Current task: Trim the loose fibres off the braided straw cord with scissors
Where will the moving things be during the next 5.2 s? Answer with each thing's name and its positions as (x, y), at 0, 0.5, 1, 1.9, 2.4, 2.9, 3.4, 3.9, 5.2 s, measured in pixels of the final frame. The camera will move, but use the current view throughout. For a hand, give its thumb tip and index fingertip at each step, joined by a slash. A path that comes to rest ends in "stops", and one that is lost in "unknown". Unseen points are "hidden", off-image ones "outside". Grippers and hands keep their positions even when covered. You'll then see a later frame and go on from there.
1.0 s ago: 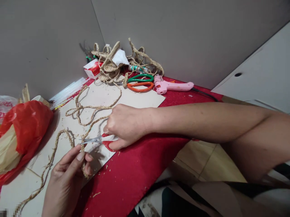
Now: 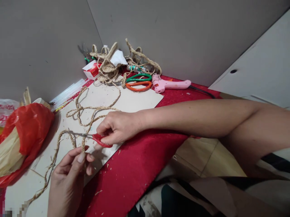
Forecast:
small red-handled scissors: (92, 137) (96, 141) (97, 142) (69, 130) (34, 105) (55, 85) (51, 64) (84, 132) (89, 137)
long braided straw cord: (85, 136) (83, 136) (83, 137) (67, 143) (54, 155) (62, 142) (69, 132) (68, 136) (74, 133)
left hand: (86, 155)/(83, 149) (82, 155)/(79, 151) (80, 154)/(78, 151) (67, 158)/(69, 150) (58, 166)/(57, 151) (68, 162)/(65, 146) (66, 153)/(70, 146) (64, 152)/(70, 143) (74, 152)/(71, 144)
right hand: (99, 146)/(111, 143) (107, 147)/(111, 134) (107, 142)/(113, 139) (74, 144)/(90, 141) (17, 90)/(36, 118) (39, 77)/(56, 99) (38, 55)/(60, 75) (91, 138)/(98, 132) (98, 144)/(105, 135)

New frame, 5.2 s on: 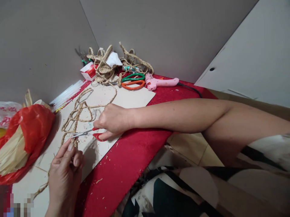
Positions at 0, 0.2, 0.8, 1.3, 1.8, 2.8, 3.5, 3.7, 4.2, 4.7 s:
small red-handled scissors: (90, 133) (90, 133) (90, 132) (89, 131) (91, 136) (88, 129) (90, 124) (84, 118) (76, 133) (76, 125)
long braided straw cord: (76, 129) (76, 129) (75, 128) (74, 128) (78, 130) (74, 125) (70, 133) (75, 132) (96, 148) (98, 139)
left hand: (77, 145)/(73, 139) (76, 144)/(73, 139) (77, 146)/(73, 137) (76, 147)/(72, 137) (79, 146)/(77, 144) (75, 145)/(72, 139) (74, 146)/(76, 144) (75, 148)/(77, 141) (89, 154)/(94, 153) (96, 155)/(98, 153)
right hand: (98, 138)/(104, 130) (98, 136)/(105, 131) (97, 137)/(102, 127) (98, 135)/(103, 130) (100, 140)/(102, 130) (97, 132)/(103, 129) (96, 127)/(103, 124) (90, 128)/(94, 124) (86, 137)/(80, 134) (86, 129)/(81, 123)

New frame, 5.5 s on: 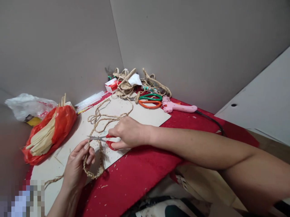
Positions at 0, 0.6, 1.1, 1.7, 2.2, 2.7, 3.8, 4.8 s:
small red-handled scissors: (103, 139) (105, 137) (105, 140) (105, 141) (105, 137) (112, 115) (117, 106) (120, 107)
long braided straw cord: (92, 132) (93, 132) (93, 134) (94, 134) (93, 133) (98, 132) (115, 137) (123, 140)
left hand: (90, 145)/(90, 140) (93, 145)/(91, 140) (93, 146)/(91, 141) (93, 146)/(91, 142) (94, 147)/(91, 140) (95, 148)/(95, 139) (113, 160)/(116, 155) (126, 159)/(117, 144)
right hand: (111, 144)/(115, 136) (111, 142)/(116, 136) (112, 147)/(116, 137) (112, 147)/(116, 141) (111, 142)/(115, 140) (106, 122)/(112, 123) (115, 102)/(114, 116) (114, 101)/(118, 113)

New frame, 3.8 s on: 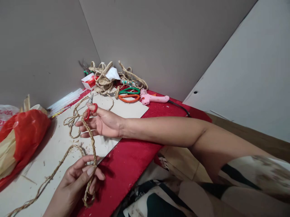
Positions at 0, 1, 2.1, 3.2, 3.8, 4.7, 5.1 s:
small red-handled scissors: (91, 106) (94, 107) (83, 151) (87, 145) (82, 139) (88, 111) (90, 104)
long braided straw cord: (92, 141) (101, 143) (65, 144) (69, 142) (74, 144) (85, 141) (84, 139)
left hand: (93, 167)/(97, 159) (108, 162)/(98, 148) (64, 155)/(69, 153) (69, 155)/(72, 153) (73, 155)/(77, 149) (84, 162)/(89, 159) (79, 161)/(83, 155)
right hand: (88, 102)/(88, 118) (84, 102)/(92, 115) (91, 155)/(96, 143) (95, 148)/(99, 141) (77, 152)/(89, 148) (82, 111)/(82, 118) (82, 108)/(88, 114)

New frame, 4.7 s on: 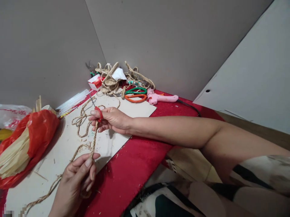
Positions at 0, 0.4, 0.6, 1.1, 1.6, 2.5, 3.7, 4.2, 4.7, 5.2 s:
small red-handled scissors: (97, 110) (98, 103) (106, 91) (90, 131) (87, 134) (88, 129) (95, 110) (98, 144) (101, 146) (100, 150)
long braided straw cord: (94, 140) (93, 138) (85, 139) (90, 150) (88, 150) (91, 151) (89, 140) (90, 139) (92, 143) (89, 151)
left hand: (93, 160)/(98, 158) (89, 159)/(92, 153) (85, 157)/(87, 152) (91, 159)/(88, 154) (88, 159)/(95, 156) (94, 159)/(97, 161) (82, 154)/(82, 152) (82, 155)/(82, 153) (84, 157)/(84, 154) (82, 157)/(85, 157)
right hand: (91, 110)/(91, 117) (92, 107)/(97, 114) (96, 93)/(100, 103) (86, 148)/(88, 147) (92, 150)/(83, 145) (88, 146)/(84, 147) (91, 123)/(100, 123) (108, 149)/(115, 142) (111, 152)/(117, 143) (111, 154)/(117, 148)

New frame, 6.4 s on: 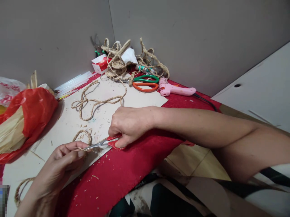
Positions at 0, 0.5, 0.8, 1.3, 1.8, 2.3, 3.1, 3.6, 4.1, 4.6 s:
small red-handled scissors: (104, 142) (102, 139) (93, 123) (89, 116) (94, 108) (102, 133) (96, 125) (90, 124) (95, 106) (98, 128)
long braided straw cord: (90, 142) (89, 138) (89, 139) (90, 138) (91, 132) (89, 130) (86, 133) (91, 138) (94, 131) (86, 123)
left hand: (87, 152)/(88, 151) (86, 149)/(89, 150) (83, 146)/(87, 143) (85, 146)/(87, 147) (80, 146)/(78, 143) (80, 145)/(81, 142) (82, 148)/(81, 143) (88, 149)/(83, 137) (86, 146)/(88, 146) (78, 136)/(85, 134)
right hand: (116, 145)/(121, 140) (113, 138)/(121, 136) (95, 138)/(101, 132) (96, 129)/(107, 125) (98, 119)/(104, 116) (113, 136)/(119, 130) (105, 131)/(112, 130) (99, 132)/(108, 133) (101, 114)/(106, 116) (106, 135)/(114, 130)

